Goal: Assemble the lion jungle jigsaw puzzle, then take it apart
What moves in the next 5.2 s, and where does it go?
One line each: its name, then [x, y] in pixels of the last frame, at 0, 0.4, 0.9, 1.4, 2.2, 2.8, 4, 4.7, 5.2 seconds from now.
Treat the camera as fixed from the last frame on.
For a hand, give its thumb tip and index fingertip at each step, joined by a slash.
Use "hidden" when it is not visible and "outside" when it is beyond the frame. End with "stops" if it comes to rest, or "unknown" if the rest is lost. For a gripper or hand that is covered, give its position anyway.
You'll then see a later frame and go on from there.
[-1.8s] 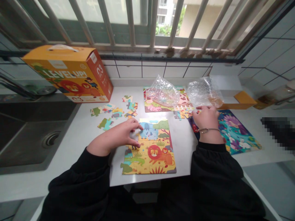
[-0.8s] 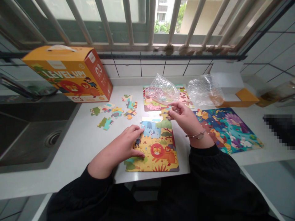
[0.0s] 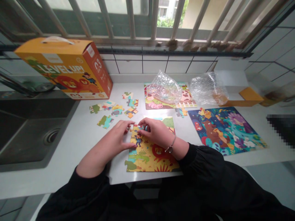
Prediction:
partly assembled lion jungle puzzle: [153, 145] [153, 145] [155, 143] [158, 138] stops
grey, blue and yellow puzzle piece: [181, 112] [181, 112] [181, 112] [181, 112] [180, 109] [190, 116] [187, 117] stops
cream and light blue puzzle piece: [107, 106] [107, 106] [107, 106] [107, 106] [107, 106] [107, 106] [105, 105] [123, 105] [137, 113]
left hand: [136, 144]/[134, 124] [136, 144]/[137, 131] [142, 172]/[146, 139] [150, 165]/[151, 137] [120, 112]/[122, 111] [91, 114]/[93, 113] [110, 109]/[104, 102] [128, 108]/[122, 100] [136, 113]/[137, 109]
right hand: [139, 132]/[139, 127] [138, 134]/[137, 132] [154, 120]/[153, 121] [184, 111]/[188, 110] [179, 111]/[185, 108] [193, 110]/[188, 109] [190, 112]/[186, 112] stops

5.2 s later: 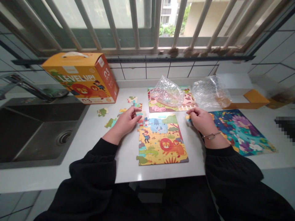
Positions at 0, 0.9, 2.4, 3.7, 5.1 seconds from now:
grey, blue and yellow puzzle piece: [189, 119] [188, 120] [188, 118] [180, 122] [185, 123]
left hand: [141, 116]/[141, 112] [145, 120]/[146, 117] [133, 117]/[135, 113] [121, 113]/[124, 108] [106, 112]/[109, 111]
right hand: [191, 114]/[187, 115] [190, 115]/[187, 115] [187, 112]/[188, 110] [180, 115]/[184, 114] [183, 114]/[186, 115]

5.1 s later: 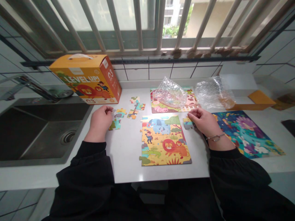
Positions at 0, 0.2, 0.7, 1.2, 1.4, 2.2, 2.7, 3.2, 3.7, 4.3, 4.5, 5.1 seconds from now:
yellow-orange puzzle piece with dark stripes: [133, 114] [133, 114] [133, 114] [133, 115] [134, 116] [134, 119] stops
left hand: [109, 112]/[113, 111] [110, 113]/[113, 111] [112, 113]/[115, 112] [131, 119]/[134, 110] [131, 120]/[134, 111] [134, 123]/[135, 115] [114, 110]/[117, 108] [108, 112]/[110, 112] [111, 112]/[110, 114] stops
right hand: [186, 114]/[189, 116] [186, 115]/[189, 116] [186, 116]/[188, 117] [186, 117]/[188, 117] [186, 116]/[188, 117] [187, 113]/[189, 118] [188, 113]/[190, 118] [194, 107]/[190, 116] [223, 102]/[203, 111] [247, 110]/[240, 111] [216, 114]/[221, 111] [211, 113]/[213, 111]

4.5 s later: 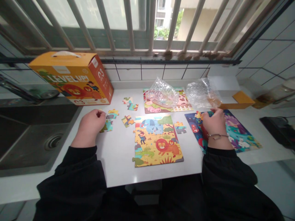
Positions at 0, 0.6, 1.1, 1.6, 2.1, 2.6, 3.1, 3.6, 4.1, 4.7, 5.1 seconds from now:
orange puzzle piece with cartoon figure: [199, 115] [200, 117] [193, 117] [188, 119] stops
yellow and teal hippo puzzle piece: [112, 114] [112, 114] [112, 114] [113, 114] [115, 115] [125, 116] [130, 135] [132, 147] stops
left hand: [104, 114]/[103, 116] [104, 115]/[103, 116] [104, 114]/[104, 116] [117, 117]/[110, 115] [117, 118]/[112, 115] [125, 119]/[119, 111] [131, 135]/[127, 134] [131, 147]/[120, 147] [129, 147]/[117, 146] [128, 145]/[118, 144] [128, 143]/[119, 140]
right hand: [205, 114]/[209, 111] [201, 113]/[203, 111] [194, 112]/[196, 111] [189, 115]/[190, 114] stops

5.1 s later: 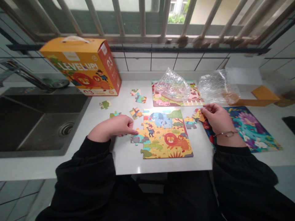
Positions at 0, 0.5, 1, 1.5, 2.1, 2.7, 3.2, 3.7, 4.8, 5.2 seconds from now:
grey, blue and yellow puzzle piece: [190, 123] [190, 123] [190, 123] [190, 123] [190, 123] [190, 123] [190, 123] [190, 123] [192, 126] [162, 128]
yellow-orange puzzle piece with dark stripes: [136, 113] [136, 113] [136, 113] [136, 113] [136, 113] [136, 113] [136, 113] [133, 114] [125, 109] [125, 110]
orange puzzle piece with cartoon figure: [199, 115] [199, 115] [195, 113] [156, 123] [153, 125] [153, 125] [153, 125] [154, 125] [156, 125] [156, 125]
green and teal puzzle piece: [115, 115] [115, 115] [115, 115] [115, 115] [115, 115] [114, 118] [121, 121] [125, 117] [118, 116] [116, 121]
left hand: [136, 134]/[126, 131] [145, 135]/[133, 130] [143, 119]/[130, 122] [142, 115]/[136, 121] [106, 112]/[106, 110] [122, 120]/[115, 114] [129, 114]/[124, 111] [134, 119]/[130, 113] [121, 114]/[120, 108] [120, 108]/[120, 107]
right hand: [200, 109]/[202, 109] [200, 110]/[202, 109] [196, 108]/[200, 107] [159, 118]/[163, 118] [158, 122]/[159, 121] [159, 121]/[160, 120] [159, 121]/[160, 120] [159, 122]/[160, 120] [194, 130]/[194, 125] [167, 133]/[168, 130]

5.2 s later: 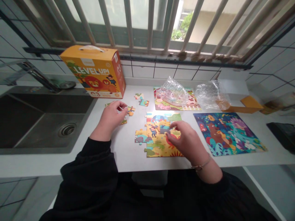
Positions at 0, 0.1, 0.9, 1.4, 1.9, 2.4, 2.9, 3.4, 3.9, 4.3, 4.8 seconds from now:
grey, blue and yellow puzzle piece: [165, 128] [146, 136] [131, 137] stops
yellow-orange puzzle piece with dark stripes: [130, 111] [130, 111] [130, 111] [130, 111] [130, 111] [132, 111] [134, 111] [138, 115] stops
left hand: [126, 109]/[126, 109] [126, 110]/[126, 109] [126, 111]/[126, 112] [119, 112]/[120, 112] [123, 117]/[118, 114] [134, 115]/[128, 111] [132, 115]/[129, 110] [112, 108]/[114, 106] [110, 110]/[106, 107] [113, 111]/[108, 106] [115, 110]/[105, 107]
right hand: [169, 133]/[171, 130] [152, 138]/[151, 134] [135, 141]/[136, 142] [136, 141]/[135, 143] [137, 140]/[136, 143] [158, 122]/[154, 120] [168, 115]/[166, 118] [167, 117]/[166, 120] stops

